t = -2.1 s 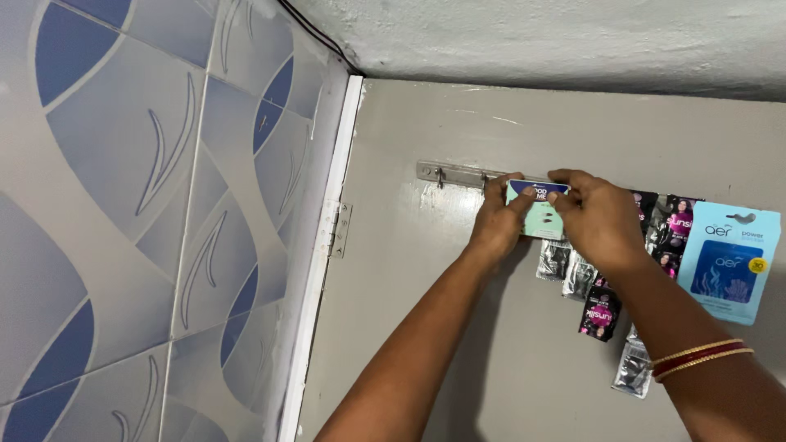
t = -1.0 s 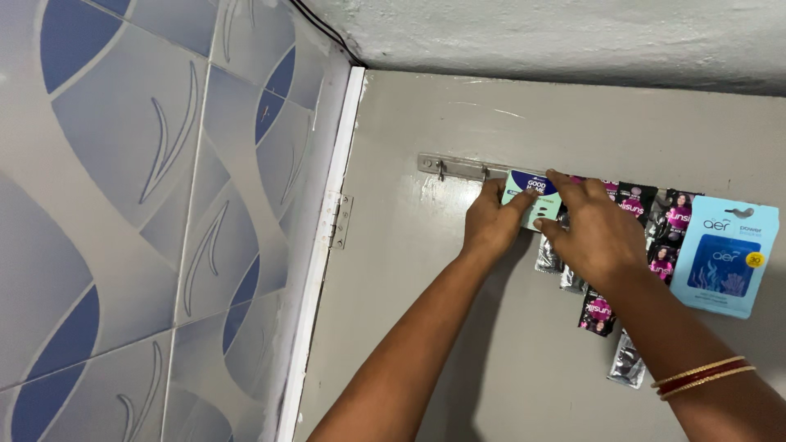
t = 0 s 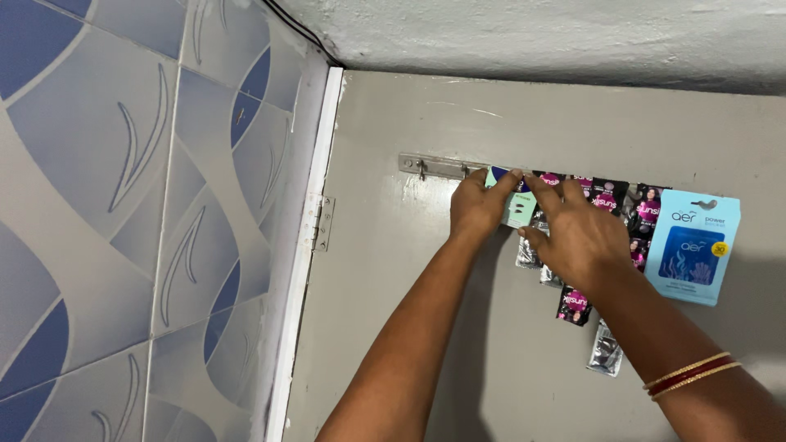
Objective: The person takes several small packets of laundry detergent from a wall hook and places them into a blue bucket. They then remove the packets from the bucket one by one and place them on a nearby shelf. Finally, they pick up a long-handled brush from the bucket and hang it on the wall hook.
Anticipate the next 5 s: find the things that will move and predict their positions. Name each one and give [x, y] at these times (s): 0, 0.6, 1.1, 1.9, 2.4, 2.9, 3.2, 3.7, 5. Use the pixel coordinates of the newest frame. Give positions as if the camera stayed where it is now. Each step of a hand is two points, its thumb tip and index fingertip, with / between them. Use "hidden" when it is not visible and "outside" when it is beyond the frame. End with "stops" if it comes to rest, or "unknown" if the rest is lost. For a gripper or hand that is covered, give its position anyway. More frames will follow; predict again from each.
left hand: [517, 172]/[503, 183] [512, 174]/[501, 185] [502, 241]/[504, 238] [491, 402]/[474, 409] outside unknown
right hand: [524, 233]/[535, 175] [528, 242]/[535, 194] [574, 260]/[577, 244] [502, 410]/[500, 385] outside unknown

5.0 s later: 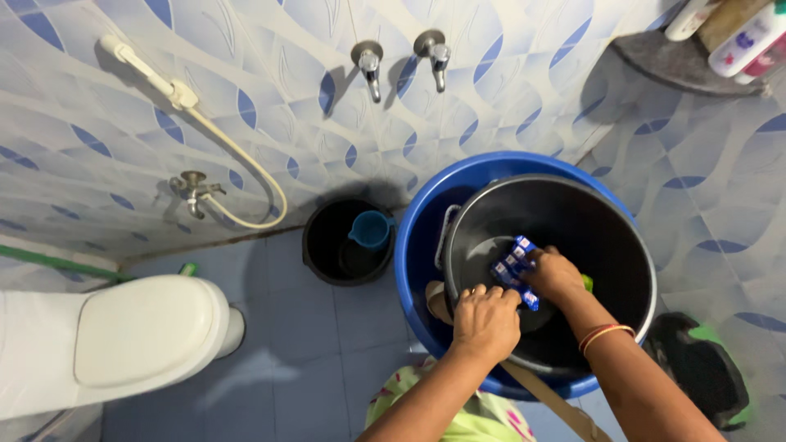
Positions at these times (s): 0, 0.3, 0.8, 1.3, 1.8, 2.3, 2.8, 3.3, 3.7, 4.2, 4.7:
blue Rin detergent bar packet: [531, 280] [528, 286] [539, 285] [534, 286] [536, 281] [537, 282] [542, 245] [592, 297] [619, 281] [613, 273] [601, 266]
left hand: [516, 310]/[512, 305] [511, 313]/[505, 309] [510, 312]/[510, 306] [514, 310]/[512, 305] [510, 308]/[507, 303] [511, 306]/[507, 301] [510, 303]/[506, 293] [507, 300]/[507, 295] [582, 355]/[580, 334] [589, 336]/[551, 301] [580, 311]/[535, 291]
right hand: [522, 278]/[529, 255] [516, 280]/[528, 239] [512, 283]/[531, 238] [510, 275]/[509, 235] [512, 266]/[517, 243] [514, 260]/[511, 241] [540, 240]/[532, 209] [602, 284]/[606, 246] [614, 275]/[633, 234] [607, 261]/[618, 217] [597, 256]/[605, 217]

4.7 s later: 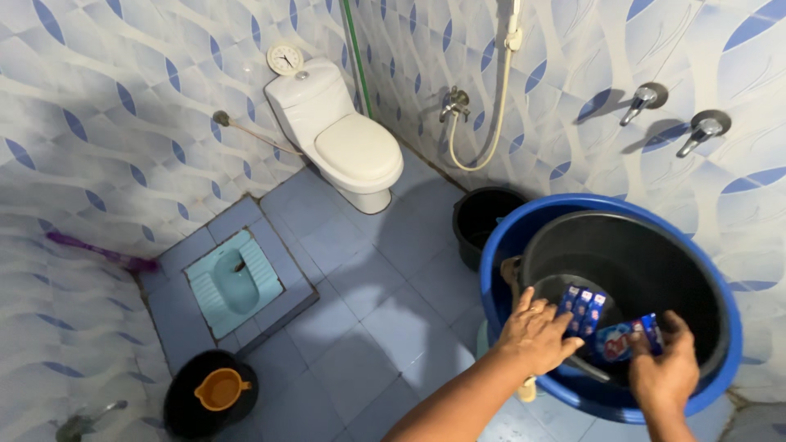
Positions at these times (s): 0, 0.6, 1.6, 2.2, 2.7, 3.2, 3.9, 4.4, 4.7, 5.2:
blue Rin detergent bar packet: [629, 339] [613, 319] [602, 324] [596, 318] [592, 315] [577, 305] [625, 322] [642, 329] [629, 343] [626, 324]
left hand: [582, 342]/[565, 313] [589, 321]/[573, 302] [566, 309]/[565, 309] [587, 323]/[566, 292] [576, 317]/[563, 292] [556, 312]/[540, 287] [633, 322]/[635, 313] [627, 316]/[635, 312] [630, 324]/[634, 321] [633, 341]/[611, 307]
right hand: [634, 337]/[671, 322] [646, 318]/[658, 298] [651, 314]/[638, 314] [643, 311]/[629, 314] [643, 306]/[634, 310] [634, 308]/[626, 306] [655, 325]/[658, 318] [635, 329]/[640, 319] [631, 333]/[632, 330] [651, 321]/[649, 307]

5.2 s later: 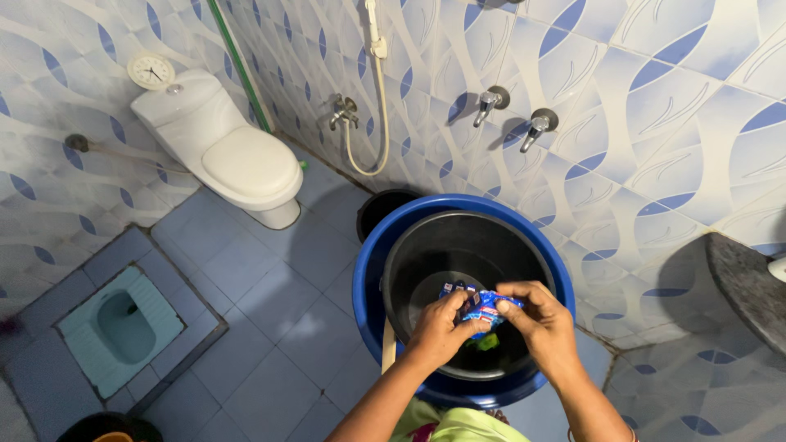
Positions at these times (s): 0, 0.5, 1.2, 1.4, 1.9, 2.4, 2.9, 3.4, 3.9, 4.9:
blue Rin detergent bar packet: [484, 312] [499, 313] [539, 286] [551, 286] [552, 296] [598, 301] [636, 316] [625, 295] [618, 289] [620, 288]
white bottle with maroon label and black cap: hidden hidden outside outside outside outside outside [776, 255] [772, 264] outside
left hand: [489, 327]/[474, 297] [486, 339]/[480, 309] [511, 312]/[505, 313] [516, 311]/[513, 321] [532, 312]/[535, 316] [574, 315]/[567, 310] [620, 329]/[612, 325] [607, 311]/[602, 307] [602, 305]/[597, 301] [602, 306]/[594, 298]
right hand: [502, 306]/[500, 293] [523, 288]/[523, 287] [543, 295]/[545, 286] [554, 296]/[557, 288] [559, 304]/[543, 302] [590, 319]/[588, 303] [640, 333]/[637, 323] [764, 268]/outside [782, 259]/outside outside

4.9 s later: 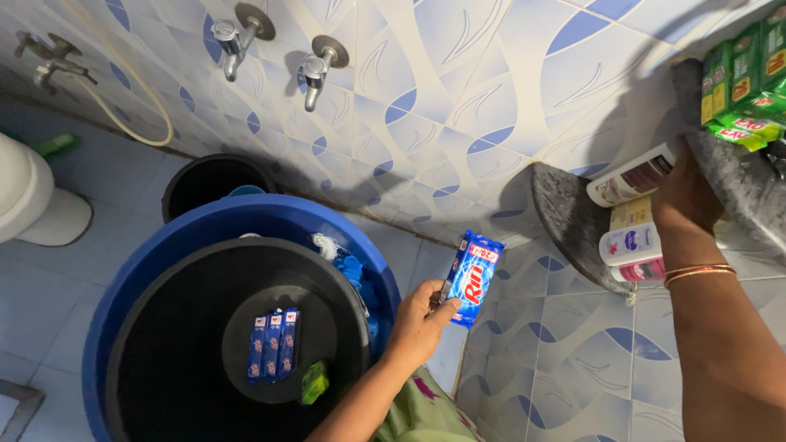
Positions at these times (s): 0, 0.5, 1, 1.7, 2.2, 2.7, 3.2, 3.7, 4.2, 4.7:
blue Rin detergent bar packet: [473, 279] [475, 275] [498, 248] [564, 197] [562, 187] [559, 189] [600, 202] stops
blue Rin detergent bar packet: [257, 347] [257, 347] [257, 347] [257, 347] [257, 347] [257, 347] [257, 347] [281, 331] [298, 319] [305, 310]
left hand: [457, 303]/[451, 289] [461, 299]/[454, 287] [489, 318]/[476, 277] [531, 263]/[528, 242] [545, 234]/[552, 199] [540, 238]/[548, 202] [578, 307]/[582, 291] [303, 330]/[300, 318] [310, 322]/[295, 284] [297, 306]/[286, 293]
right hand: [673, 157]/[682, 137] [579, 209]/[599, 184] [497, 270]/[510, 258] [550, 209]/[575, 206] [560, 218]/[572, 206] [556, 217]/[572, 204] [552, 257]/[555, 242] [352, 342]/[350, 325] stops

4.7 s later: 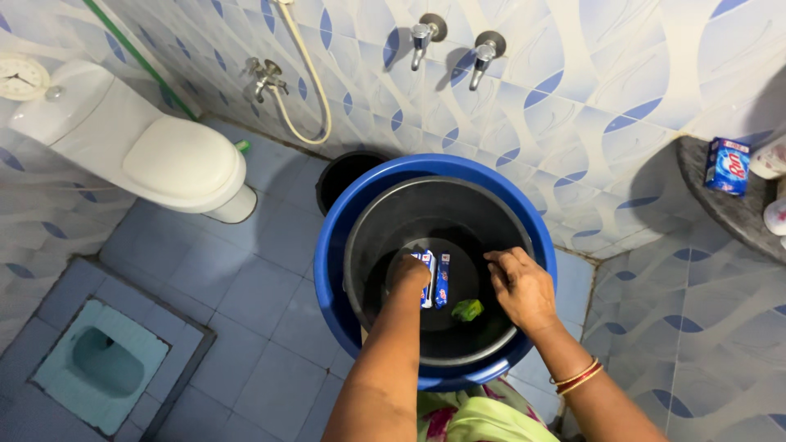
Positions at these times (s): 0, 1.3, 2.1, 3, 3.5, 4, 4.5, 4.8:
blue Rin detergent bar packet: [421, 277] [462, 282] [450, 286] [431, 262] [449, 274] [450, 281] [440, 268] [443, 259]
left hand: [417, 272]/[405, 262] [454, 285]/[449, 257] [444, 272]/[443, 269] [417, 259]/[397, 243] [451, 282]/[439, 255] [457, 278]/[448, 261] [419, 257]/[419, 255] [400, 250]/[404, 249]
right hand: [491, 269]/[488, 258] [481, 259]/[480, 261] [456, 285]/[458, 274] [460, 281]/[463, 251] [462, 274]/[460, 263] [470, 268]/[474, 267] [452, 281]/[464, 235] [461, 271]/[465, 242]

